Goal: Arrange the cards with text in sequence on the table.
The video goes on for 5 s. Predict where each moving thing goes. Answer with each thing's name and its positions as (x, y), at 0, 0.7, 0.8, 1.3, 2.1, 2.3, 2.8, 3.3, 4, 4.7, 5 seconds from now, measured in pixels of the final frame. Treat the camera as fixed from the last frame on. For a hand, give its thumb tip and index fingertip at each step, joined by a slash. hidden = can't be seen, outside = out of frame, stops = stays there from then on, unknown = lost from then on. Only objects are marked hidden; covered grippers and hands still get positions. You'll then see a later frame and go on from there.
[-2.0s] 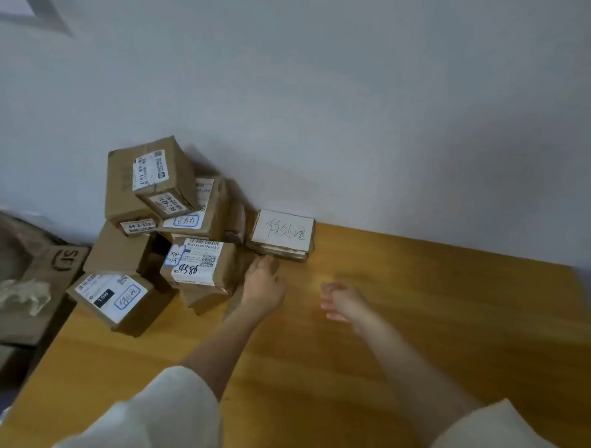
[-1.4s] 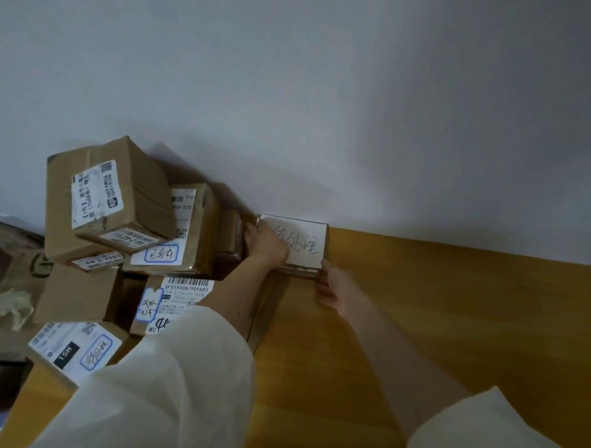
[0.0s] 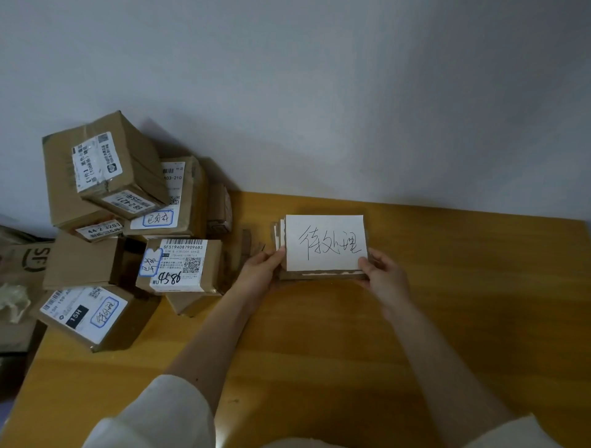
white card marked 待处理: (325, 243) (324, 220) (314, 222) (300, 222) (298, 214) stops
white card marked 处理中: hidden (307, 299) (306, 301) (302, 298) (302, 296) (303, 294) (304, 284) (321, 293) (401, 286) (400, 237) (389, 232)
white card marked 已完成: hidden hidden hidden hidden hidden hidden hidden hidden (363, 305) (371, 297) (365, 293)
left hand: (284, 251)/(292, 255) (271, 295)/(276, 293) (270, 295)/(275, 294) (266, 290)/(269, 284) (266, 290)/(269, 282) (267, 289)/(271, 281) (265, 288)/(272, 280) (269, 296)/(280, 293) (333, 303)/(331, 297) (335, 291)/(331, 286) (330, 286)/(326, 283)
right hand: (361, 262)/(363, 250) (351, 243)/(354, 236) (342, 240)/(343, 235) (325, 233)/(326, 221) (297, 235)/(301, 228) (308, 233)/(313, 227) (338, 274)/(355, 270) (349, 312)/(359, 309) (441, 299)/(444, 292) (432, 258)/(432, 246) (422, 248)/(426, 237)

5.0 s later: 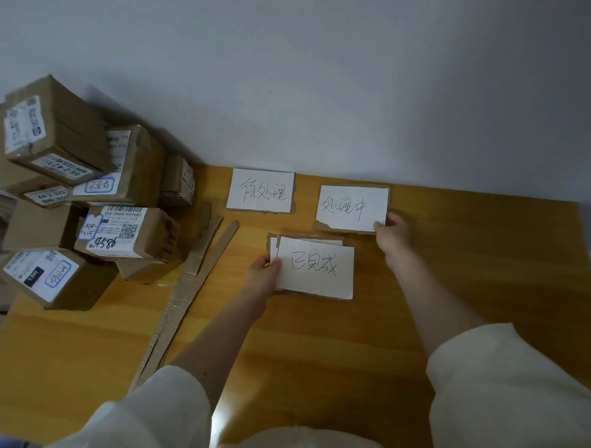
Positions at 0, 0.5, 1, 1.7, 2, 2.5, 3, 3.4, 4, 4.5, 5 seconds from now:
white card marked 已完成: (315, 268) (312, 267) (310, 266) (325, 259) (344, 266) (377, 270) (455, 239) (447, 235) (441, 230) (443, 212) (444, 208)
white card marked 异常件: hidden hidden hidden hidden hidden (327, 261) (363, 265) (367, 264) (372, 257) (374, 253) (377, 250)
left hand: (277, 259)/(278, 257) (274, 260)/(276, 257) (273, 259)/(275, 255) (285, 257)/(288, 253) (303, 264)/(306, 262) (318, 265)/(324, 266) (330, 261)/(337, 262) (336, 259)/(344, 260) (342, 252)/(350, 254) (344, 249)/(353, 251) (348, 244)/(353, 245)
right hand: (379, 225)/(388, 214) (337, 225)/(332, 227) (338, 222)/(333, 227) (349, 263)/(361, 261) (362, 290)/(370, 283) (398, 297)/(406, 293) (478, 260)/(480, 260) (474, 251)/(478, 253) (428, 246)/(429, 236) (431, 231)/(432, 219) (430, 227)/(434, 215)

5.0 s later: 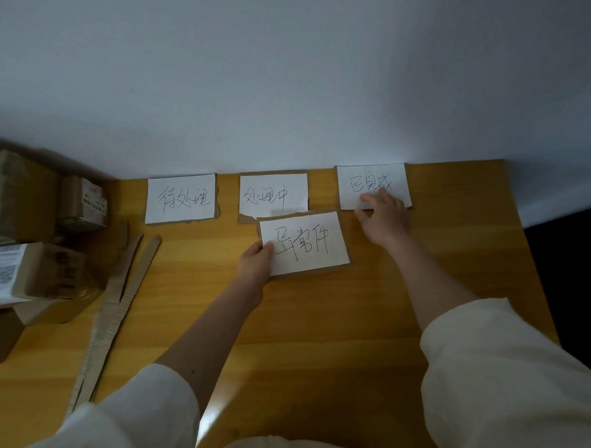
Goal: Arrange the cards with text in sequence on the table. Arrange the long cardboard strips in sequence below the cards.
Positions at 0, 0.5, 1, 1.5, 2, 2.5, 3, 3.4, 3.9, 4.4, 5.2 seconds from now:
white card marked 异常件: (305, 243) (339, 224) (475, 218) (465, 213) (464, 190) (465, 188) (465, 182) stops
long cardboard strip with rounded end: (116, 316) (116, 316) (116, 316) (116, 316) (116, 316) (116, 316) (116, 316) (116, 316) (116, 316) (123, 336) (118, 344)
long cardboard strip with pointed end: (108, 314) (108, 314) (108, 314) (108, 314) (108, 314) (108, 314) (108, 314) (108, 314) (108, 314) (114, 346) (99, 359)
left hand: (271, 243)/(278, 243) (306, 232)/(313, 230) (370, 252)/(364, 224) (378, 266)/(383, 232) (371, 265)/(382, 231) (371, 263)/(378, 235) (316, 286)/(322, 270) (223, 331)/(223, 313) (87, 387)/(80, 357) (81, 394)/(77, 364) (78, 391)/(84, 360)
right hand: (358, 209)/(362, 195) (365, 230)/(367, 235) (494, 228)/(508, 235) (451, 232)/(467, 218) (447, 206)/(462, 194) (446, 201)/(464, 191) (358, 228)/(357, 234) (253, 301)/(258, 308) (140, 361)/(144, 359) (100, 361)/(123, 347) (87, 362)/(103, 348)

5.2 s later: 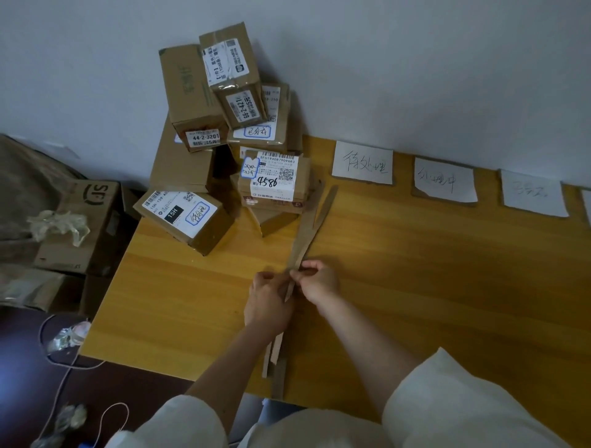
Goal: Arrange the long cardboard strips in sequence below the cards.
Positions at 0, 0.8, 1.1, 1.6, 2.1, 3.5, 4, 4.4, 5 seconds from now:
long cardboard strip with rounded end: (297, 268) (387, 281) (396, 282) (393, 279) (394, 272) stops
long cardboard strip with pointed end: (291, 274) (297, 276) (297, 276) (297, 276) (297, 276) (316, 280) (424, 265) (500, 297) (488, 307)
narrow tapered cardboard strip: hidden hidden hidden hidden hidden (286, 294) (295, 276) stops
long cardboard strip: hidden hidden hidden hidden hidden (292, 296) (300, 279) stops
left hand: (291, 291)/(290, 269) (317, 306)/(290, 264) (319, 310)/(293, 263) (320, 310)/(295, 262) (313, 294)/(287, 261) (285, 296)/(284, 273) (341, 285)/(336, 257) (417, 317)/(412, 282) (441, 338)/(442, 298)
right hand: (290, 272)/(297, 265) (389, 282)/(391, 270) (398, 288)/(404, 274) (393, 294)/(396, 269) (372, 274)/(373, 263) (315, 275)/(320, 268) (425, 261)/(421, 253) (499, 297)/(492, 291) (489, 317)/(490, 294)

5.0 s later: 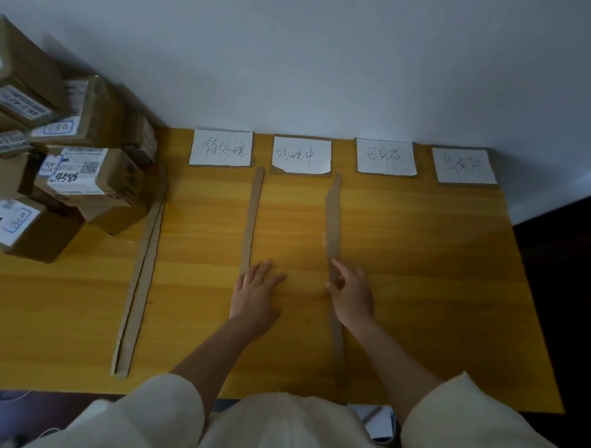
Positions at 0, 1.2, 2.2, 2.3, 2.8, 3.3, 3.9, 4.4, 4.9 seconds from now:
long cardboard strip with pointed end: (334, 270) (340, 257) stops
narrow tapered cardboard strip: (135, 272) (135, 272) (133, 271) (144, 270) (186, 257) (265, 248) (435, 275) (442, 278) (438, 271)
long cardboard strip: (145, 274) (145, 274) (132, 282) (140, 279) (154, 261) stops
left hand: (281, 306)/(285, 267) (129, 285)/(120, 271) (114, 277)/(126, 268) (117, 278)/(132, 259) (142, 271)/(155, 246) (180, 271)/(188, 248) (332, 289)/(334, 261) (387, 302)/(391, 275) (389, 306)/(390, 282)
right hand: (331, 279)/(335, 258) (169, 282)/(171, 283) (131, 268)/(138, 268) (142, 262)/(147, 260) (182, 241)/(187, 232) (260, 241)/(267, 232) (432, 276)/(432, 269) (456, 278)/(454, 270) (441, 282)/(439, 263)

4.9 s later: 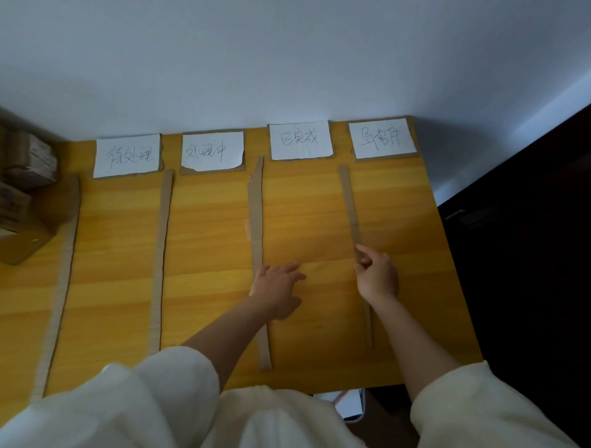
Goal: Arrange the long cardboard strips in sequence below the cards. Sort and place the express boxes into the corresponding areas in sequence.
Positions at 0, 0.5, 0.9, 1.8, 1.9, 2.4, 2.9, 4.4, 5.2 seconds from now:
narrow tapered cardboard strip: (357, 251) (358, 245) (345, 223) stops
small cardboard box marked 4586: (13, 208) (13, 208) (13, 208) (13, 208) (13, 208) (11, 202) (10, 204) (110, 225) (375, 202)
left hand: (302, 295)/(307, 270) (302, 296)/(305, 273) (299, 285)/(301, 264) (75, 286)/(74, 274) (31, 286)/(28, 276) outside outside outside/(28, 220) (263, 254)/(267, 240)
right hand: (360, 262)/(359, 243) (360, 256)/(358, 237) (338, 250)/(340, 246) (113, 284)/(126, 294) (73, 281)/(81, 287) outside/(7, 211) outside (36, 250)/(86, 242) (373, 200)/(374, 214)

